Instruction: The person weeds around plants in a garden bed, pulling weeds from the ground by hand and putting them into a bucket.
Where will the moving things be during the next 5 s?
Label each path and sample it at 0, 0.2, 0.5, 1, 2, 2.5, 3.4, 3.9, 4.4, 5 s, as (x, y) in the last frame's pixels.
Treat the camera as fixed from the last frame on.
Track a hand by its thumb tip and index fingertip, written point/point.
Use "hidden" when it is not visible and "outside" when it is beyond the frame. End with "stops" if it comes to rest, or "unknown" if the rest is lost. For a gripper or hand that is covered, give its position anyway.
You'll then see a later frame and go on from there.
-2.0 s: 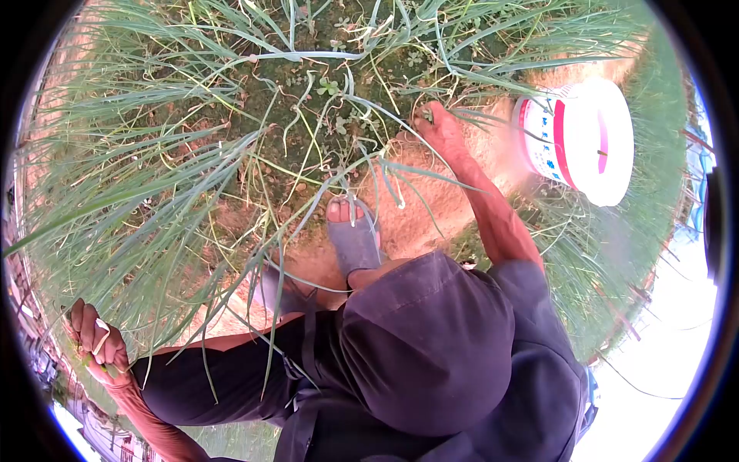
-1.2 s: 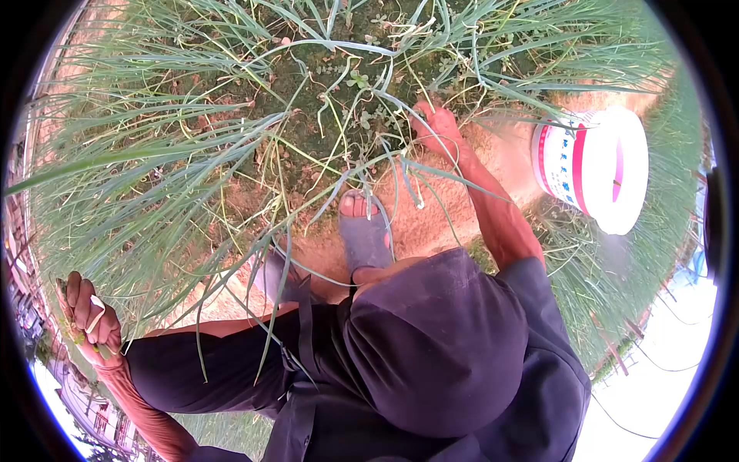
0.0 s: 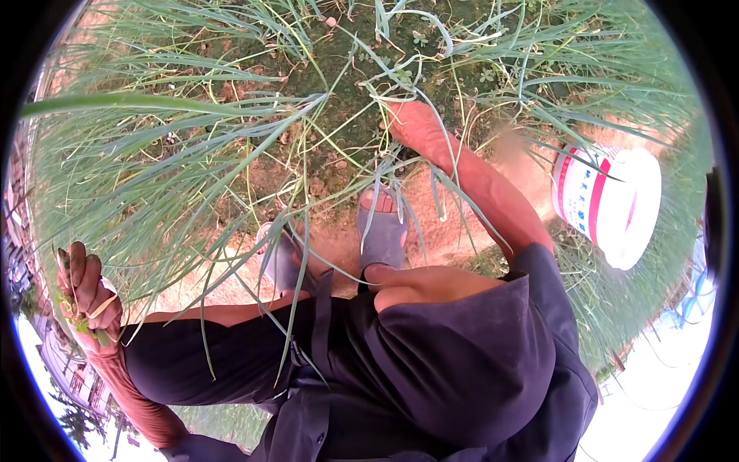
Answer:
bunch of small green weeds: (78, 320) (80, 321) (83, 323) (86, 321) (88, 322) (91, 321) (94, 322) (92, 321) (92, 324) (95, 329)
left hand: (66, 260)/(76, 279) (64, 263)/(75, 280) (65, 263)/(77, 279) (71, 262)/(77, 273) (71, 264)/(80, 275) (71, 261)/(81, 272) (72, 260)/(83, 264) (69, 259)/(81, 270) (73, 263)/(85, 273) (74, 269)/(87, 283)
right hand: (395, 120)/(398, 113) (394, 123)/(397, 123) (394, 114)/(401, 124) (383, 107)/(385, 102) (392, 131)/(396, 126) (411, 154)/(404, 147) (387, 132)/(398, 128) (389, 100)/(402, 99) (387, 78)/(390, 73) (400, 79)/(405, 75)

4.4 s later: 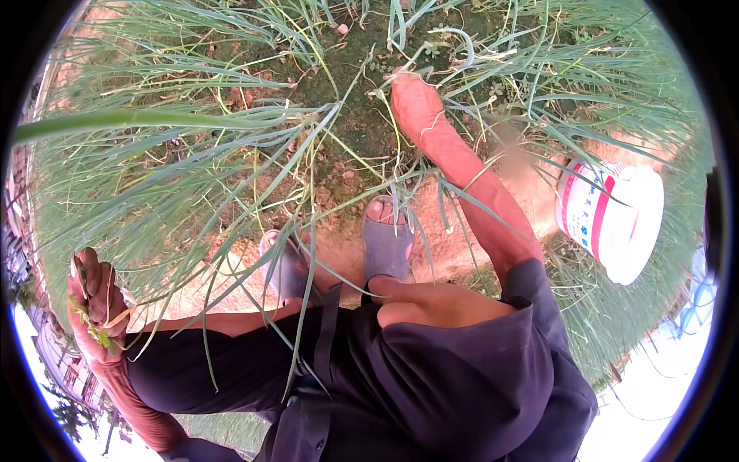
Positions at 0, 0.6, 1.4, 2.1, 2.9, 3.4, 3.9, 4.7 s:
bunch of small green weeds: (94, 330) (97, 335) (96, 330) (99, 327) (92, 322) (89, 315) (90, 320) (622, 246)
right hand: (399, 90)/(401, 85) (410, 91)/(415, 87) (430, 91)/(432, 89) (433, 46)/(444, 39) (440, 42)/(441, 34) (382, 70)/(397, 57) (387, 71)/(386, 58) outside

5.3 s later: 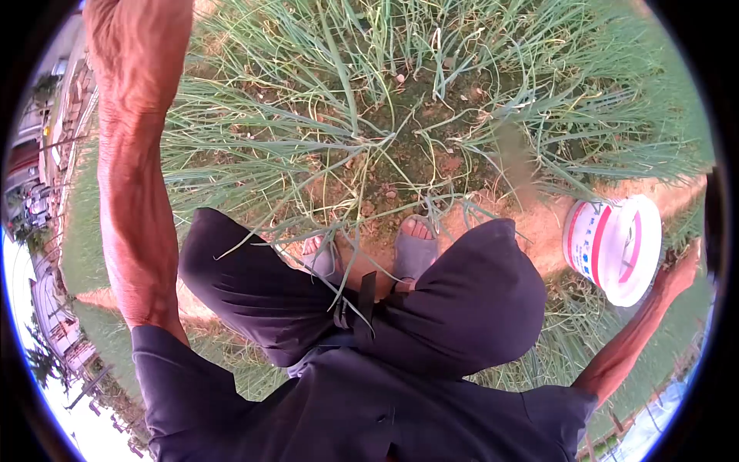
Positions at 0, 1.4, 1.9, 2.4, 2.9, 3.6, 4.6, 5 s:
right hand: (685, 239)/(687, 231) (458, 166)/(460, 167) (452, 134)/(456, 136) (419, 65)/(417, 70) (420, 58)/(419, 55) (449, 71)/(456, 72) (414, 43)/(423, 43) (396, 24)/(405, 29)

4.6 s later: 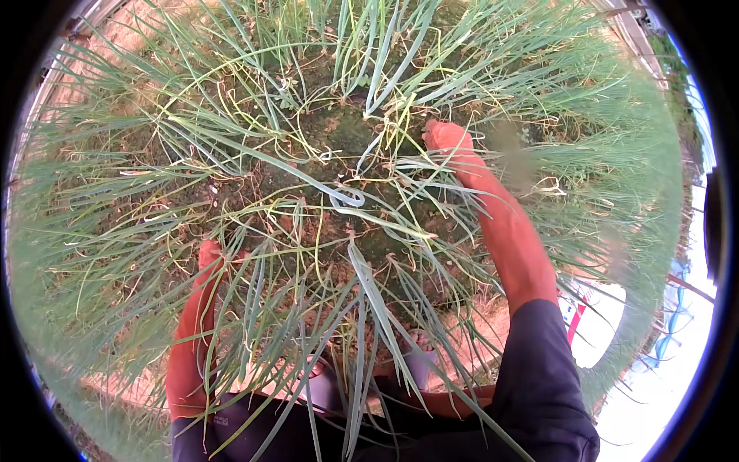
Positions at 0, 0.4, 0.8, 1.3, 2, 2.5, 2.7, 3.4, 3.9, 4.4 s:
left hand: (249, 256)/(234, 238) (250, 256)/(233, 236) (246, 259)/(232, 239) (246, 258)/(226, 239) (245, 259)/(215, 242) stops
right hand: (426, 137)/(437, 137) (415, 114)/(424, 121) (389, 87)/(387, 87) (371, 87)/(374, 90) (384, 58)/(385, 58) (362, 46)/(364, 49) (362, 53)/(363, 53) (365, 26)/(362, 30) (356, 39)/(360, 28) (378, 54)/(380, 55)

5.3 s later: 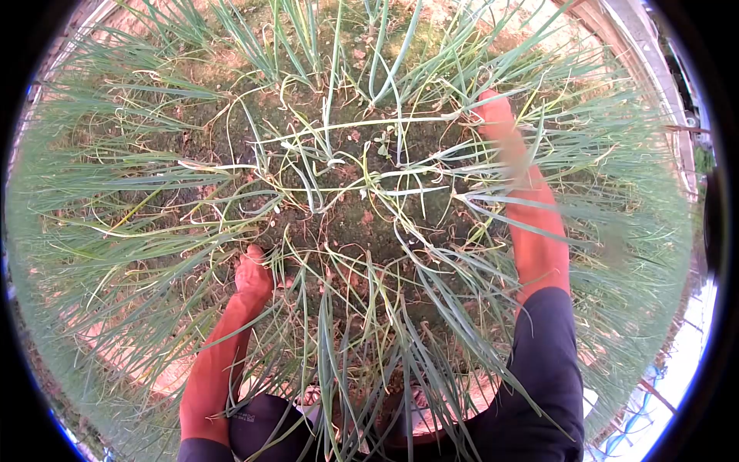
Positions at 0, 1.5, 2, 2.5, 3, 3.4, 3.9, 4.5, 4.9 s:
right hand: (467, 103)/(475, 99) (435, 212)/(438, 208) (424, 173)/(428, 167) (389, 145)/(395, 128) (384, 127)/(392, 129) (390, 151)/(402, 152) (358, 107)/(365, 99) (348, 111)/(357, 111) (300, 121)/(306, 118)

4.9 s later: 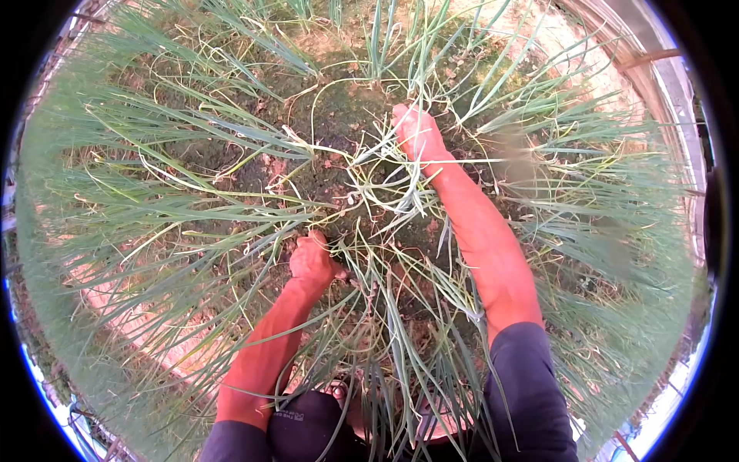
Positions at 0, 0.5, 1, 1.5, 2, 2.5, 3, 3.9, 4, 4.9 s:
left hand: (341, 273)/(315, 244) (338, 273)/(318, 239) (341, 274)/(316, 238) (337, 270)/(315, 242) (340, 271)/(316, 243) (340, 272)/(315, 239) (339, 271)/(316, 234) (340, 270)/(317, 237) (340, 269)/(317, 240) (331, 257)/(316, 243)
right hand: (395, 121)/(400, 120) (357, 121)/(357, 120) (352, 84)/(353, 80) (347, 96)/(353, 96) (349, 83)/(354, 75) (352, 101)/(356, 92) (387, 71)/(392, 72) (393, 39)/(390, 46) (392, 37)/(389, 42) (440, 120)/(436, 125)

